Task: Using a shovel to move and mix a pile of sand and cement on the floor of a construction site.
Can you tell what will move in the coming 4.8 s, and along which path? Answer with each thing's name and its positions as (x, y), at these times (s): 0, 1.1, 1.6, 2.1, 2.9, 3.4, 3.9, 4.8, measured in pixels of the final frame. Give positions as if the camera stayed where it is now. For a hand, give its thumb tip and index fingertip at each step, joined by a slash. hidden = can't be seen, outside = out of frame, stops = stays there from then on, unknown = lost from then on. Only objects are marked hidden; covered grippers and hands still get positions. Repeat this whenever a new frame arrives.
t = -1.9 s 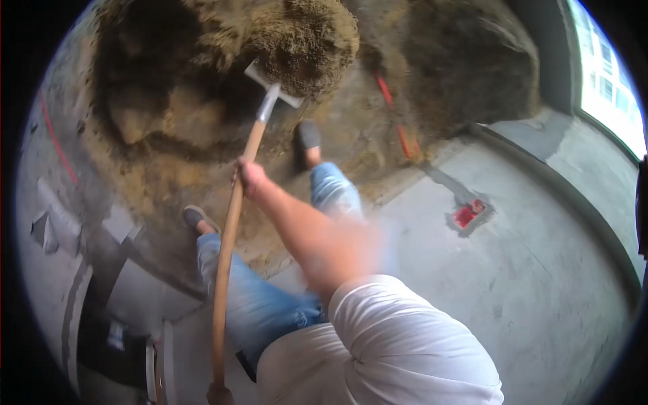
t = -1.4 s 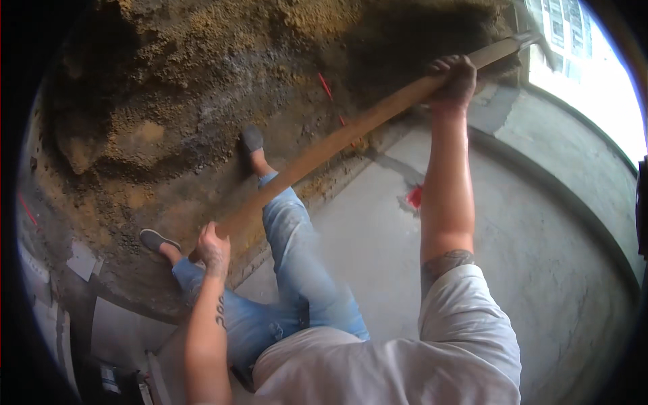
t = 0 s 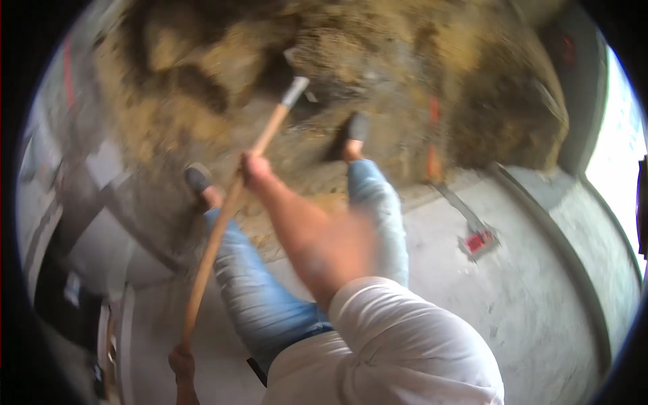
long wooden-handled shovel: (248, 167) (371, 131) (191, 245) (335, 137) (446, 168) (180, 260) (175, 212) (445, 93)
left hand: (183, 352)/(183, 351) (164, 269)/(159, 264) outside/(140, 402) (180, 310)/(174, 305) (247, 238)/(247, 219) outside (162, 377)/(160, 378) (210, 214)/(202, 195)
right hand: (243, 152)/(242, 158) (373, 111)/(366, 118) (183, 241)/(182, 245) (332, 121)/(329, 124) (493, 141)/(489, 143) (168, 260)/(170, 264) (171, 198)/(174, 204) (474, 74)/(469, 74)

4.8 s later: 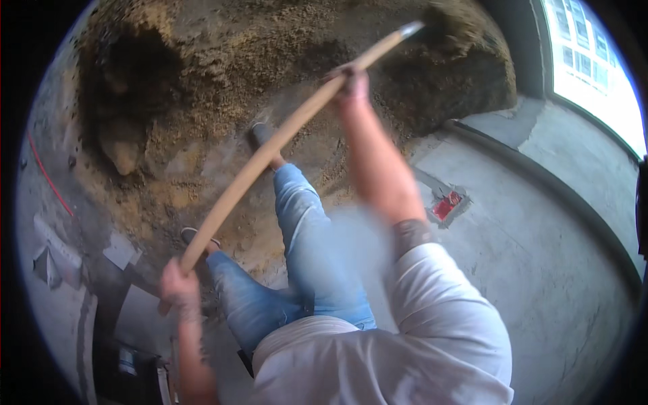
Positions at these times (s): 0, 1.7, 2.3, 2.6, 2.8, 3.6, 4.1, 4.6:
long wooden-handled shovel: (309, 109) (199, 198) (326, 85) (416, 94) (413, 104) (190, 259) (224, 175) (331, 130)
left hand: (187, 268)/(176, 259) (179, 349)/(181, 353) (191, 272)/(183, 262) (263, 189)/(258, 183) (248, 209)/(246, 203) outside (202, 345)/(200, 345) (225, 263)/(218, 253)
right hand: (347, 65)/(343, 67) (198, 163)/(198, 168) (355, 49)/(351, 52) (473, 54)/(467, 58) (486, 63)/(479, 67) (179, 263)/(182, 267) (224, 144)/(227, 148) (406, 45)/(400, 47)

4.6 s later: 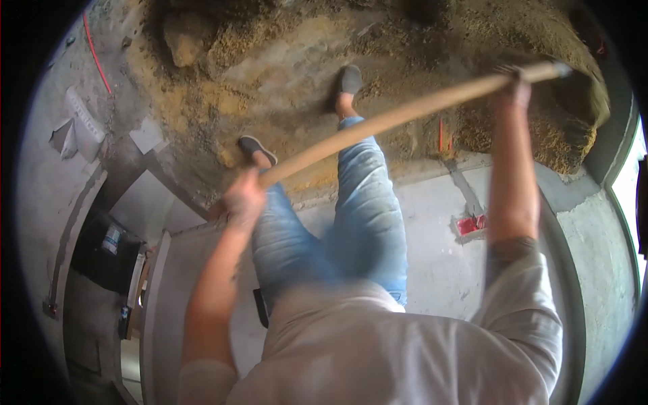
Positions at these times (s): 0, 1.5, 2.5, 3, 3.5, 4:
long wooden-handled shovel: (415, 109) (312, 105) (498, 186) (251, 238) (182, 371) hidden
left hand: (259, 184)/(257, 172) (190, 265)/(189, 265) (209, 208)/(203, 200) (98, 295)/(91, 296) unknown
right hand: (516, 69)/(510, 67) (317, 86)/(316, 91) (537, 185)/(532, 185) (341, 156)/(332, 152) (362, 73)/(350, 69) (469, 123)/(467, 122)

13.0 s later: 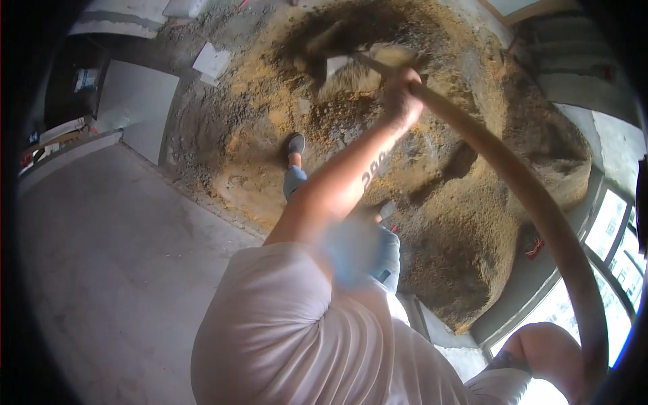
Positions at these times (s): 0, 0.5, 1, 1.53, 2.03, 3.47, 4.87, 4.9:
long wooden-handled shovel: (466, 127) (517, 265) (515, 327) outside (292, 179) (203, 78) (197, 89) (194, 90)
left hand: (423, 87)/(422, 87) (508, 229)/(508, 226) (588, 259)/(603, 221) unknown

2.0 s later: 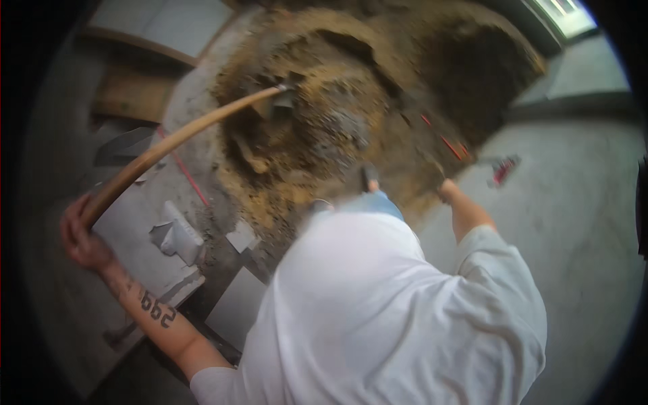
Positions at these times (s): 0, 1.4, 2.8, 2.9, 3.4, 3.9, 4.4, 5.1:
long wooden-handled shovel: (187, 132) (215, 212) (236, 237) (236, 240) (252, 288) (246, 234) (259, 214) (265, 259)
left hand: (73, 216)/(81, 201) (194, 302)/(188, 298) (231, 317)/(229, 316) (234, 321)/(232, 320) (226, 402)/(225, 404) (216, 335)/(215, 335) (246, 309)/(244, 308) (230, 371)/(229, 371)
right hand: (434, 190)/(437, 191) (322, 159)/(326, 161) (239, 194)/(239, 198) (237, 195)/(237, 199) (249, 282)/(251, 284) (252, 214)/(253, 216) (267, 177)/(267, 179) (259, 256)/(262, 259)

